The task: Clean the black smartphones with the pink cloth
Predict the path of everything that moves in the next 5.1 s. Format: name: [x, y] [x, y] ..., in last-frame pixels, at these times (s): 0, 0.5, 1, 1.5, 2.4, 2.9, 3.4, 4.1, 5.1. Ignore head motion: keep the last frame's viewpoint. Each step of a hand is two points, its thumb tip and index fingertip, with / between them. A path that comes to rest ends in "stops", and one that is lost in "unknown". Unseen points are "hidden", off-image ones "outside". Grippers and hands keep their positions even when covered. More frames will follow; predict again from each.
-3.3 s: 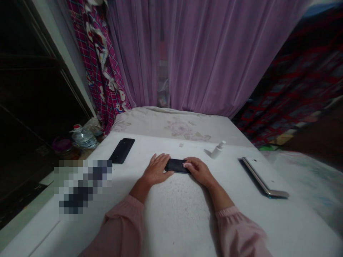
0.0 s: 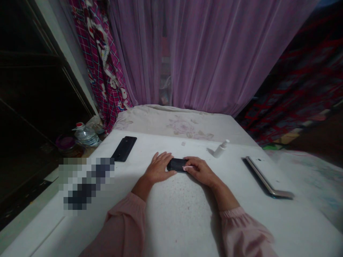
small pink cloth: [188, 168] [186, 161] [186, 170] [183, 162] [184, 166] [184, 163] [184, 166] [183, 166] [180, 167]
right hand: [186, 167]/[185, 169] [184, 160]/[183, 161] [184, 170]/[184, 172] [182, 162]/[181, 163] [182, 166]/[183, 168] [182, 163]/[182, 164] [182, 165]/[183, 167] [181, 165]/[181, 166] [179, 167]/[177, 168]

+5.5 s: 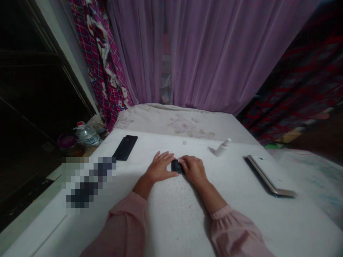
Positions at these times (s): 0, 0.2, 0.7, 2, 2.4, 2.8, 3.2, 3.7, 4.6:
small pink cloth: [181, 161] [181, 161] [182, 167] [176, 162] [172, 165] [178, 164] [186, 160] [185, 172] [189, 173]
left hand: [178, 176]/[176, 160] [178, 176]/[177, 160] [178, 176]/[177, 160] [178, 177]/[177, 158] [178, 177]/[176, 161] [181, 177]/[176, 161] [186, 181]/[180, 163] [186, 182]/[183, 159] [188, 177]/[183, 160]
right hand: [180, 161]/[179, 161] [180, 160]/[179, 161] [180, 167]/[180, 167] [176, 162]/[173, 161] [176, 165]/[170, 164] [182, 165]/[177, 163] [189, 161]/[185, 158] [184, 173]/[181, 174] [187, 173]/[185, 175]

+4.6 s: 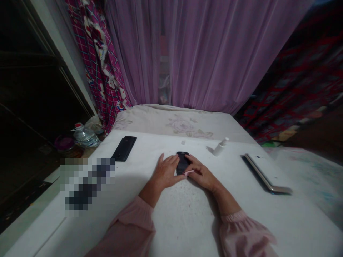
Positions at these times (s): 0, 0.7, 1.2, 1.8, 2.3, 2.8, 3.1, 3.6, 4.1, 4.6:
small pink cloth: [188, 173] [185, 158] [189, 164] [189, 167] [188, 155] [188, 157] [188, 164] [188, 165] [186, 156] [188, 163]
right hand: [186, 173]/[184, 174] [186, 157]/[182, 157] [189, 164]/[186, 165] [188, 166]/[186, 167] [188, 155]/[185, 156] [188, 157]/[185, 157] [188, 164]/[185, 165] [187, 165]/[184, 165] [186, 156]/[184, 156] [188, 163]/[185, 164]

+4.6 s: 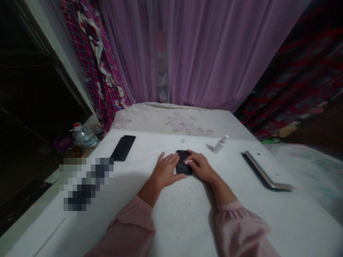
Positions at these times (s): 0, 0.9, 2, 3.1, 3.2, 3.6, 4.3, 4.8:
small pink cloth: [188, 161] [187, 154] [190, 169] [186, 163] [186, 167] [191, 173] [192, 173] [186, 173]
right hand: [187, 161]/[185, 163] [187, 154]/[185, 154] [191, 168]/[188, 169] [186, 163]/[183, 163] [187, 166]/[184, 167] [191, 172]/[188, 174] [191, 171]/[189, 175] [186, 171]/[184, 174]

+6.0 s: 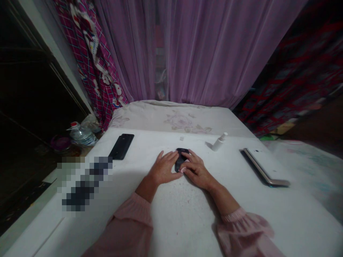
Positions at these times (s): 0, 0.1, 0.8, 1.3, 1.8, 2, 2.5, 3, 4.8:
small pink cloth: [183, 170] [184, 170] [185, 170] [187, 166] [191, 168] [189, 158] [187, 151] [189, 151] hidden
right hand: [183, 168]/[180, 170] [183, 169]/[181, 171] [185, 168]/[182, 171] [188, 165]/[184, 166] [191, 166]/[188, 168] [190, 158]/[187, 157] [188, 150]/[185, 150] [190, 150]/[188, 150] unknown

